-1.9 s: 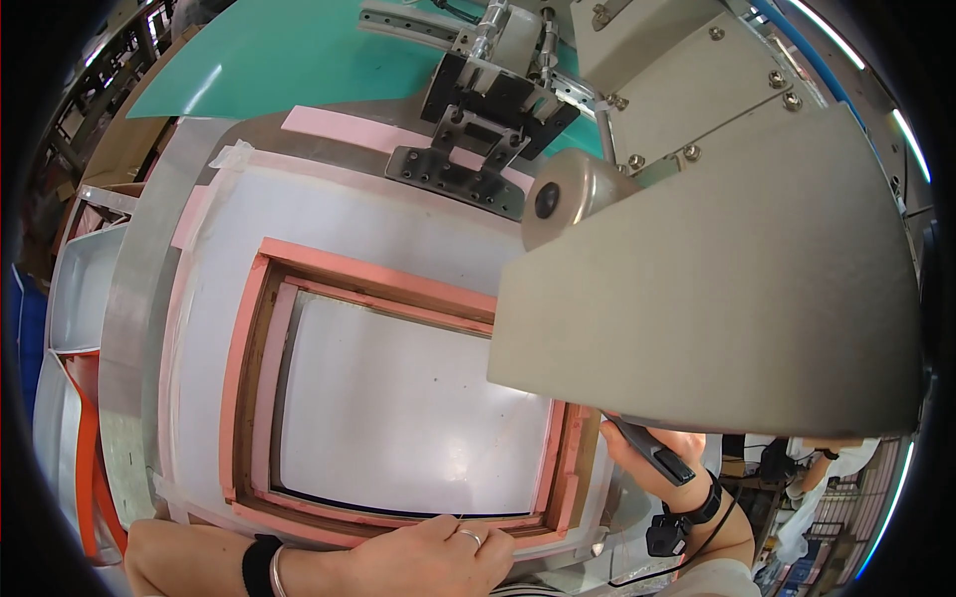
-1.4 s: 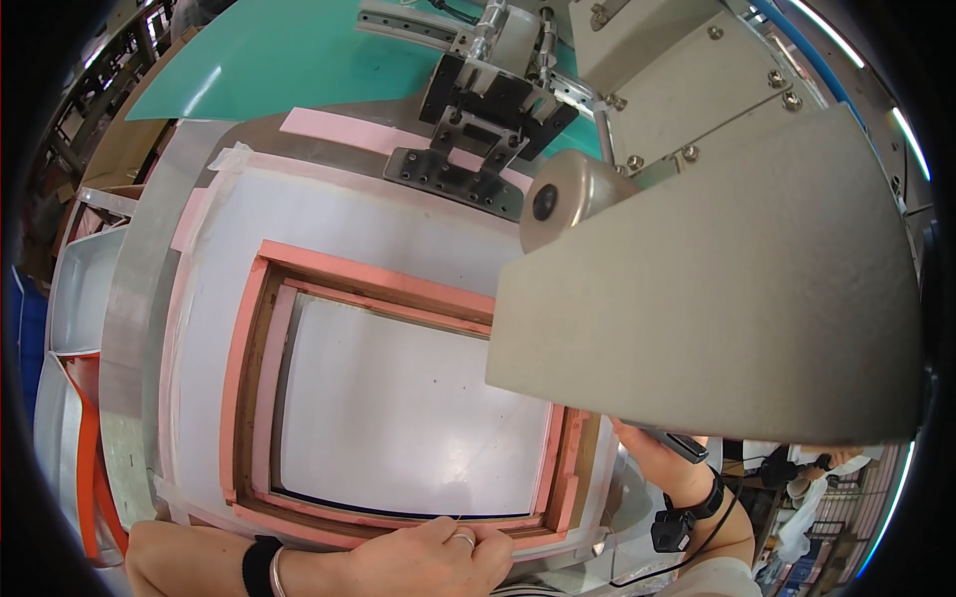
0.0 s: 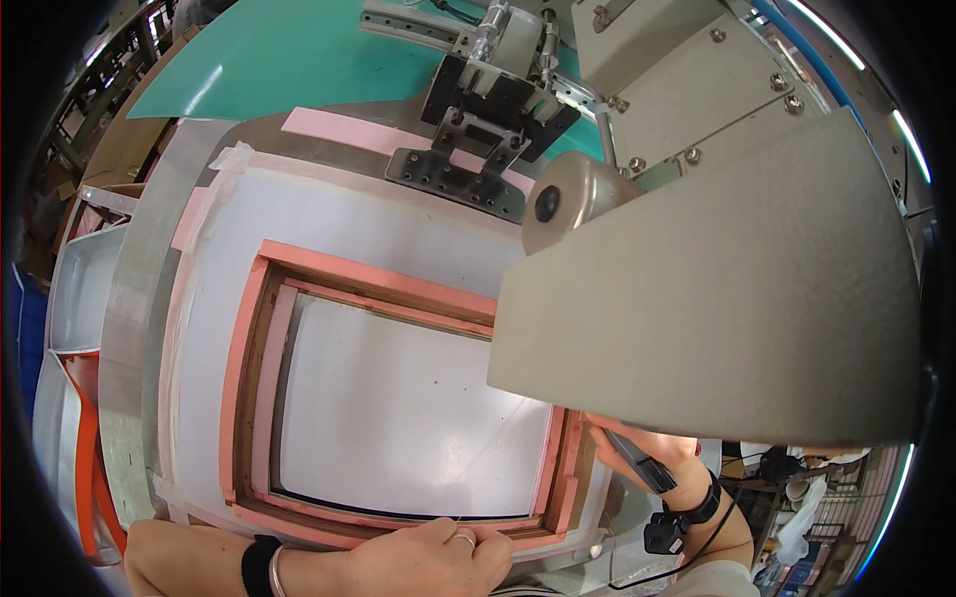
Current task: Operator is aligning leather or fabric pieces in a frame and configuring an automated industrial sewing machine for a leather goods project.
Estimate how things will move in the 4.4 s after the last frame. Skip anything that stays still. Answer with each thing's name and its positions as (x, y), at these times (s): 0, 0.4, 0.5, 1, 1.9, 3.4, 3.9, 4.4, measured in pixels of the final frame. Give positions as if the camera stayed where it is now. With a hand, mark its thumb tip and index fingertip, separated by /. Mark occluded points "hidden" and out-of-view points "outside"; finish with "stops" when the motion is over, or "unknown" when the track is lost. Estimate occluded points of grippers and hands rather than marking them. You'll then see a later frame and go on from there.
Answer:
black metal tweezers: (639, 460) (656, 450) (660, 449) hidden hidden hidden (651, 483) (627, 522)
thin orange sewing thread: (500, 427) (502, 427) (502, 427) (501, 427) (503, 425) (506, 429) (502, 406) (512, 402)
left hand: (472, 564)/(469, 552) (471, 564)/(466, 554) (471, 564)/(467, 555) (473, 563)/(467, 554) (472, 562)/(468, 553) (471, 564)/(468, 553) (452, 544)/(454, 535) (442, 553)/(459, 539)
right hand: (606, 428)/(591, 413) (615, 425)/(616, 408) (613, 419)/(616, 404) (635, 406)/(635, 399) (629, 396)/(636, 385) (687, 366)/(680, 367) (657, 477)/(644, 470) (602, 527)/(598, 508)

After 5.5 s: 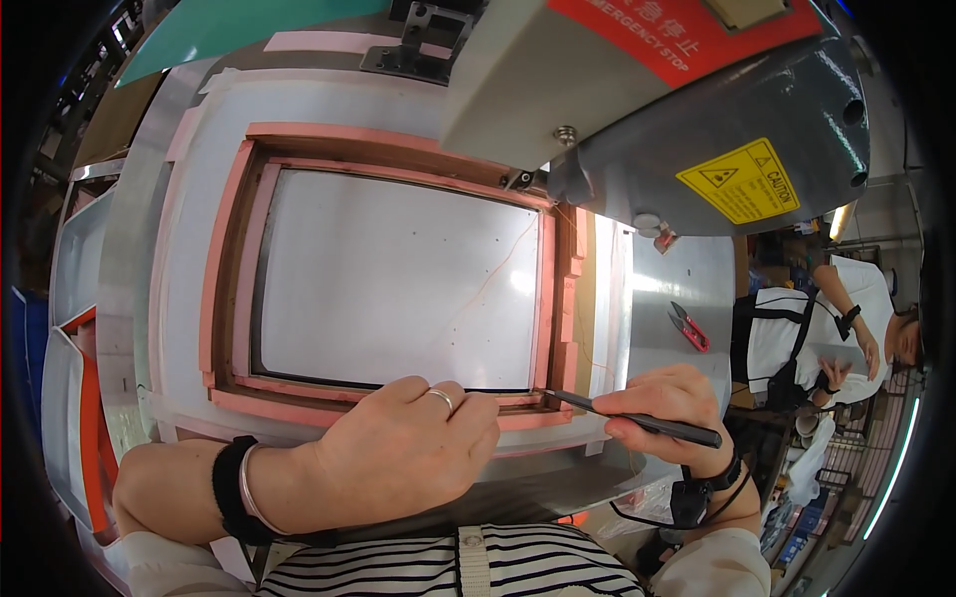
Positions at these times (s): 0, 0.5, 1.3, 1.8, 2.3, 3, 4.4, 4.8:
black metal tweezers: (636, 419) (634, 427) (635, 419) (639, 398) (633, 414) (630, 405) (622, 439) (654, 413)
right hand: (600, 436)/(599, 405) (598, 453)/(593, 424) (609, 455)/(598, 419) (610, 435)/(603, 397) (604, 444)/(595, 406) (607, 423)/(598, 396) (591, 455)/(590, 425) (639, 410)/(636, 388)

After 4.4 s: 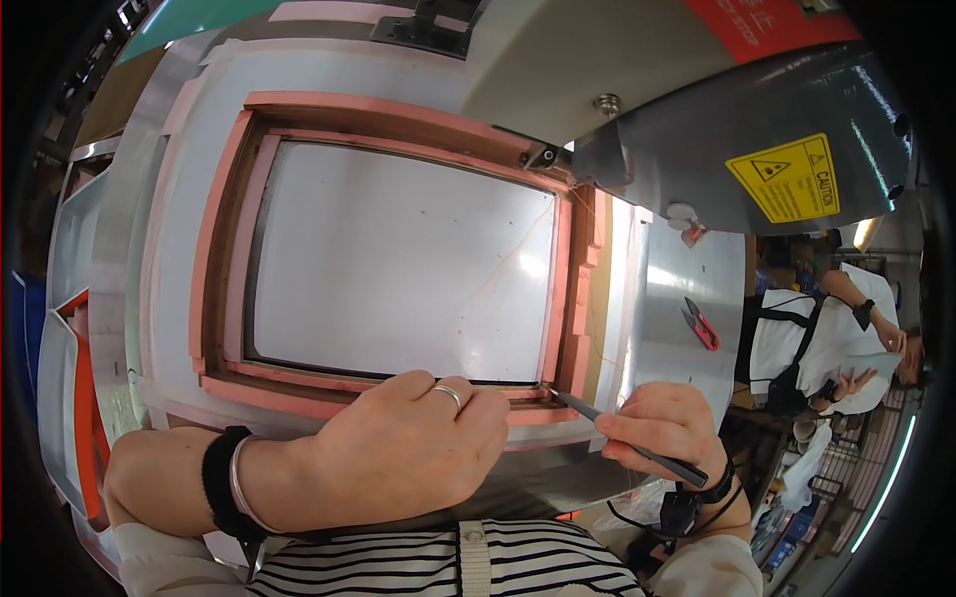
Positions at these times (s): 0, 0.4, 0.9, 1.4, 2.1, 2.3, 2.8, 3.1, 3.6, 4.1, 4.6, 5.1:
black metal tweezers: (630, 440) (666, 415) (637, 432) (703, 395) (672, 392) (675, 397) (819, 274) (789, 161) (780, 171) (770, 182) (747, 74) (784, 123)
thin orange sewing thread: hidden (505, 261) (506, 263) (507, 262) (507, 258) (508, 260) (523, 224) hidden hidden hidden hidden hidden
right hand: (597, 454)/(599, 424) (650, 410)/(649, 387) (609, 452)/(603, 426) (666, 414)/(669, 383) (647, 405)/(643, 380) (662, 406)/(652, 388) (811, 250)/(806, 248) (782, 158)/(790, 143) (754, 150)/(745, 144) (764, 171)/(754, 169) (741, 72)/(749, 57) (768, 102)/(747, 94)

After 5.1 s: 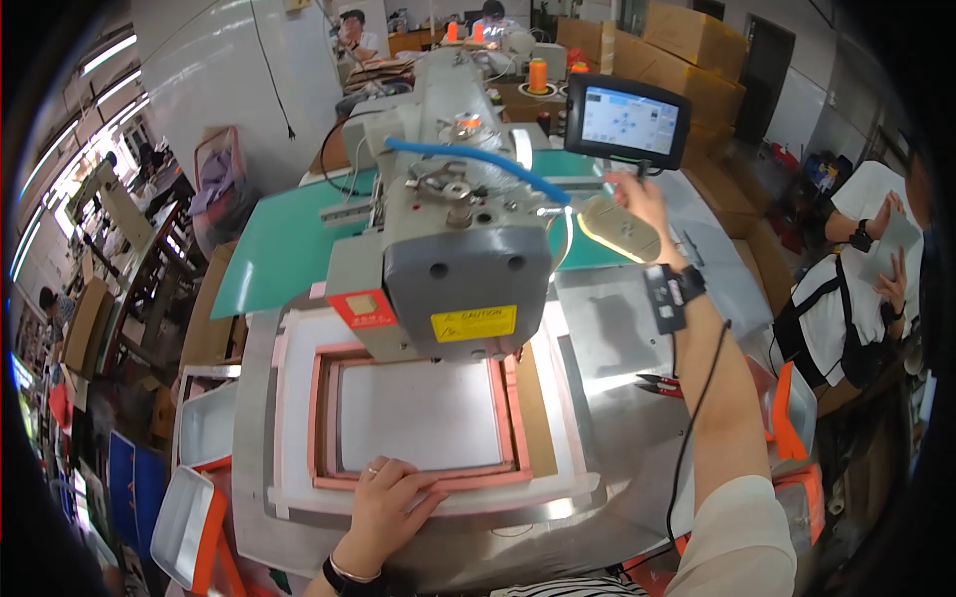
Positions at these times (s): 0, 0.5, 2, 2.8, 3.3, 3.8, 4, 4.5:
black metal tweezers: (641, 173) (662, 249) (632, 258) hidden hidden hidden hidden (612, 257)
left hand: (438, 492)/(429, 480) (460, 522)/(458, 507) (502, 520)/(514, 505) (547, 462)/(554, 442) (553, 457)/(558, 436) stops
right hand: (616, 174)/(604, 181) (686, 211)/(652, 233) (634, 241)/(623, 243) (604, 275)/(593, 269) (587, 295)/(577, 287) (590, 298)/(574, 293) (586, 297)/(570, 290) (580, 290)/(572, 289)

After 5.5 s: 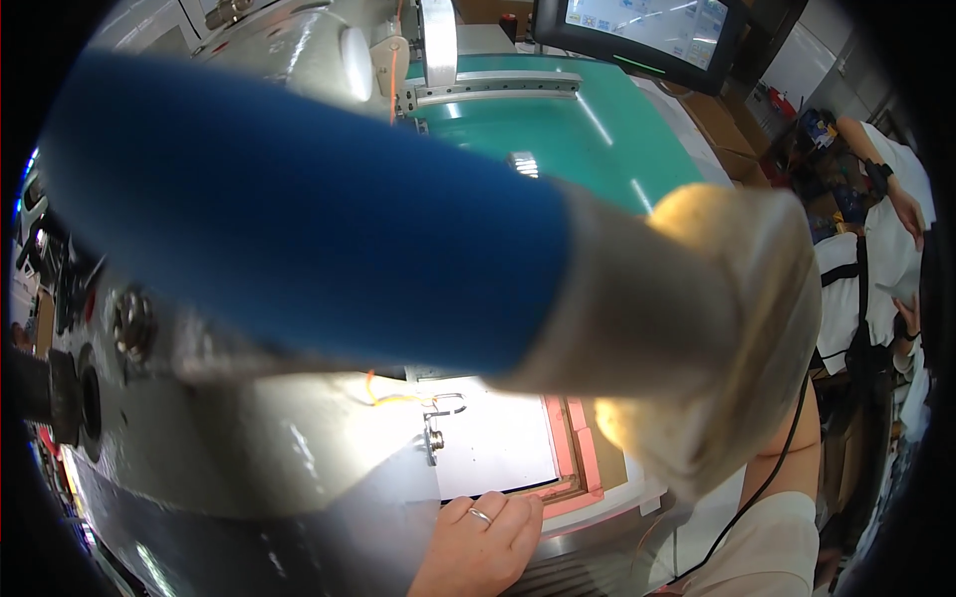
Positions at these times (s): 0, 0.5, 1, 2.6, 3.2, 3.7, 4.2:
right hand: (593, 304)/(564, 292) (610, 296)/(581, 290) (596, 291)/(577, 281) (573, 279)/(561, 281) (571, 260)/(567, 268) (584, 262)/(580, 279) (572, 253)/(566, 266)

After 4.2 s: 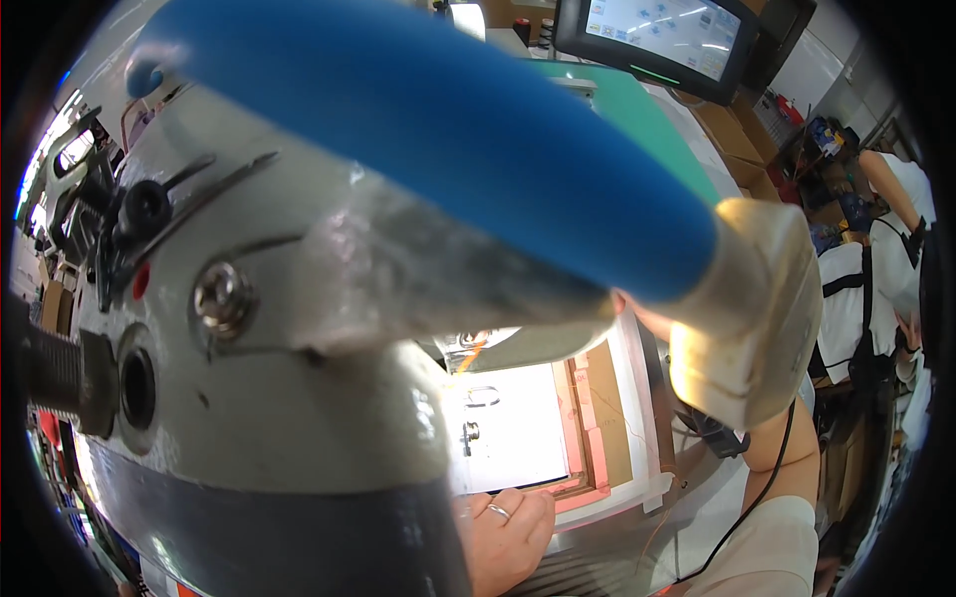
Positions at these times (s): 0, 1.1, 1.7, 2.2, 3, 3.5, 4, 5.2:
black metal tweezers: hidden (796, 335) (767, 353) (761, 357) (754, 356) (742, 149) (704, 84) (722, 328)
left hand: (528, 541)/(537, 517) (545, 517)/(551, 471) (510, 437)/(509, 420) (470, 531)/(469, 500) (308, 554)/(310, 567) (431, 591)/(420, 590) (433, 593)/outside (378, 580)/(355, 569)
right hand: (584, 261)/(578, 274) (792, 354)/(797, 316) (753, 369)/(754, 339) (754, 353)/(742, 346) (747, 354)/(732, 356) (732, 132)/(711, 145) (684, 90)/(668, 85) (707, 356)/(720, 332)

